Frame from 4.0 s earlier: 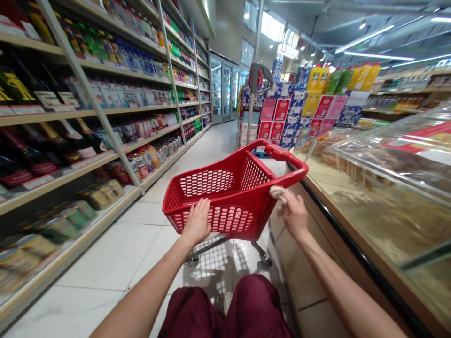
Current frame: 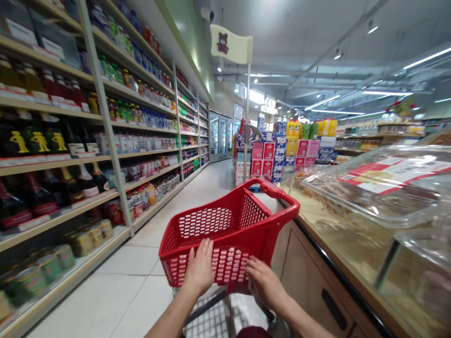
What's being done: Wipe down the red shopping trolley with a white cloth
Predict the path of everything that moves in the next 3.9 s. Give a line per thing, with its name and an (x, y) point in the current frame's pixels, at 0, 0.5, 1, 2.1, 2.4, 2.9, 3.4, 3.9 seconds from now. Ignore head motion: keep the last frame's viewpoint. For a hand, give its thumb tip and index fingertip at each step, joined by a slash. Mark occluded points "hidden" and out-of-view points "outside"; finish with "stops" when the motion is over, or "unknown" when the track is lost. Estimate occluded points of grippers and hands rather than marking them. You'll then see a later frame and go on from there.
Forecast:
red shopping trolley: (222, 239) (219, 248) (223, 241) (221, 238) (217, 237) (215, 239) (223, 235) (215, 234)
white cloth: (251, 278) (229, 261) (270, 227) (267, 205) (258, 207) (236, 223) (253, 220) hidden
left hand: (206, 270)/(211, 243) (237, 273)/(238, 258) (220, 290)/(228, 258) (178, 271)/(185, 244) (170, 277)/(179, 247) (165, 283)/(169, 251) (166, 279)/(171, 251) (235, 243)/(231, 230)
right hand: (250, 271)/(242, 265) (243, 248)/(236, 238) (276, 235)/(269, 221) (261, 214)/(254, 206) (258, 214)/(251, 210) (245, 225)/(237, 222) (257, 220)/(251, 221) (228, 224)/(226, 211)

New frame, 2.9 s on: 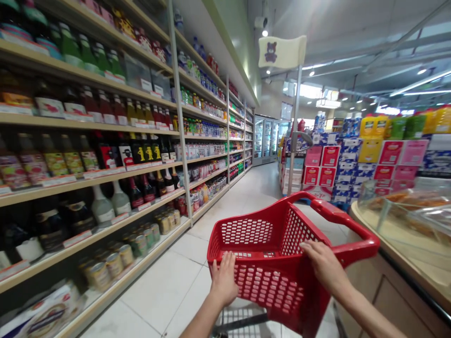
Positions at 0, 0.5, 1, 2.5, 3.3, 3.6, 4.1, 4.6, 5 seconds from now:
red shopping trolley: (278, 258) (290, 257) (280, 254) (286, 261) (296, 262) (292, 261) stops
white cloth: (304, 247) (330, 250) hidden (252, 267) (231, 269) (247, 270) (231, 265) (250, 267) (266, 268)
left hand: (232, 286)/(233, 255) (233, 283)/(234, 256) (305, 271)/(297, 252) (245, 270)/(250, 261) (230, 273)/(237, 262) (244, 273)/(249, 263) (232, 270)/(238, 259) (246, 271)/(252, 261) (264, 269)/(269, 262)
right hand: (317, 252)/(305, 246) (336, 252)/(326, 250) (296, 247)/(292, 230) (285, 271)/(283, 260) (288, 276)/(288, 262) (293, 276)/(287, 262) (292, 276)/(284, 260) (297, 279)/(285, 259) (297, 278)/(286, 260)

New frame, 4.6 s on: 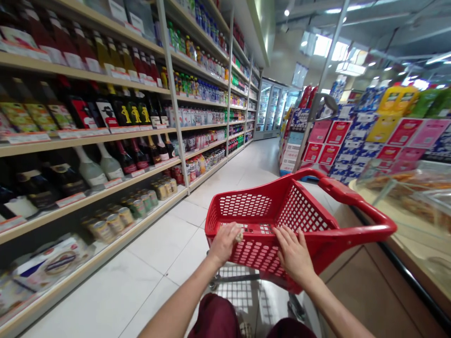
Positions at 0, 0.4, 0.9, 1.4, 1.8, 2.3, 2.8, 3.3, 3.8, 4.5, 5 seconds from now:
red shopping trolley: (278, 230) (280, 230) (282, 219) (280, 221) (280, 219) (273, 221) (271, 220) (275, 222) (277, 217) stops
white cloth: (239, 234) (254, 236) (241, 237) (243, 235) (249, 235) (266, 245) (265, 245) (251, 234) (309, 247) (272, 240) (302, 253)
left hand: (234, 237)/(241, 229) (252, 237)/(257, 231) (238, 241)/(245, 233) (252, 238)/(252, 235) (258, 243)/(260, 236) (259, 245)/(263, 236) (261, 250)/(268, 244) (245, 236)/(252, 231) (241, 248)/(255, 234) (250, 248)/(262, 237) (248, 247)/(259, 235)
right hand: (282, 247)/(273, 230) (282, 246)/(274, 230) (280, 237)/(272, 224) (289, 244)/(286, 247) (298, 249)/(294, 240) (299, 248)/(296, 237) (295, 246)/(294, 235) (295, 248)/(294, 238) (308, 256)/(305, 242) (276, 247)/(270, 236) (309, 271)/(300, 254)

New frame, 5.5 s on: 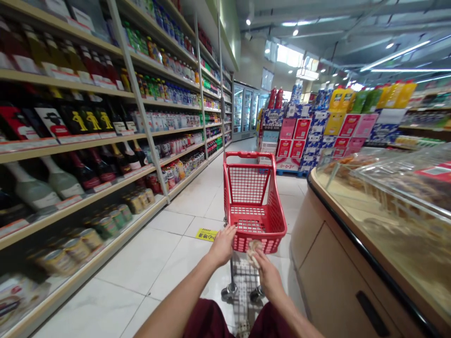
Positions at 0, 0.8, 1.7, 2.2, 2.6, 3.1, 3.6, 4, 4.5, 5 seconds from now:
white cloth: (254, 252) (233, 233) (270, 248) (275, 253) (288, 221) (279, 229) (278, 223) (262, 226) (275, 226) (277, 225)
left hand: (228, 246)/(238, 229) (228, 256)/(231, 248) (231, 268)/(237, 249) (237, 251)/(244, 231) (233, 246)/(237, 226) (230, 246)/(235, 227) (235, 250)/(239, 231) (236, 253)/(241, 230) (237, 252)/(241, 230) (240, 253)/(242, 231)
right hand: (263, 263)/(252, 250) (237, 250)/(228, 242) (274, 259)/(264, 252) (285, 258)/(274, 249) (294, 240)/(283, 227) (276, 234)/(270, 226) (278, 234)/(272, 226) (272, 240)/(260, 230) (277, 241)/(268, 227) (278, 240)/(269, 227)

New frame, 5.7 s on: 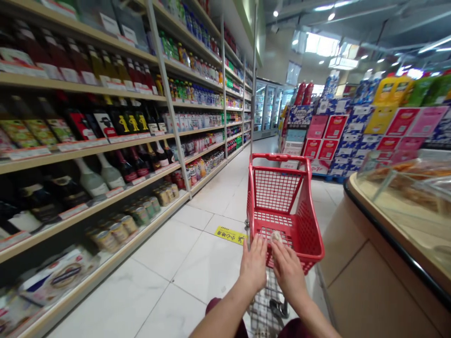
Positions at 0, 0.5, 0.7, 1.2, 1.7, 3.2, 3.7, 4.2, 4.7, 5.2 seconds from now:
red shopping trolley: (280, 218) (282, 218) (282, 214) (281, 219) (280, 215) (282, 214) (283, 213) (279, 216) (284, 219) (276, 231)
white cloth: (276, 239) (287, 247) (283, 247) (307, 250) (313, 247) (283, 238) (292, 246) (262, 242) (309, 267) (260, 220)
left hand: (268, 266)/(267, 240) (271, 267)/(269, 240) (266, 266)/(269, 242) (261, 258)/(269, 239) (261, 260)/(267, 238) (264, 266)/(270, 242) (297, 253)/(295, 237) (262, 243)/(262, 242) (313, 269)/(309, 265) (264, 229)/(268, 227)
right hand: (276, 259)/(267, 242) (294, 263)/(284, 246) (292, 260)/(282, 244) (307, 254)/(298, 239) (317, 257)/(307, 240) (290, 257)/(282, 239) (297, 256)/(300, 236) (294, 256)/(290, 249) (325, 249)/(320, 243) (326, 264)/(321, 262)

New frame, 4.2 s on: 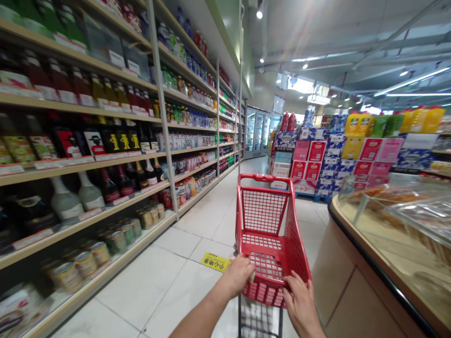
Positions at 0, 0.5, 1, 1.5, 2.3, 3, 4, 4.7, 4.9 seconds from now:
red shopping trolley: (268, 242) (274, 245) (265, 260) (262, 270) (244, 268) (260, 320) (277, 306) (277, 314) (274, 314)
white cloth: (251, 274) (301, 304) (248, 248) (209, 237) (240, 280) (194, 273) (236, 286) (344, 323) (307, 306)
left hand: (251, 275)/(251, 274) (305, 307)/(300, 301) (251, 259)/(256, 256) (208, 248)/(216, 240) (233, 273)/(239, 258) (172, 278)/(188, 253) (217, 294)/(228, 264) (225, 315)/(234, 276) (227, 321)/(232, 276)
right hand: (284, 290)/(281, 282) (316, 281)/(311, 272) (318, 299)/(314, 297) (308, 299)/(306, 298) (247, 298)/(249, 274) (196, 276)/(192, 258) (244, 292)/(239, 265) (351, 334)/(333, 301) (319, 325)/(306, 290)

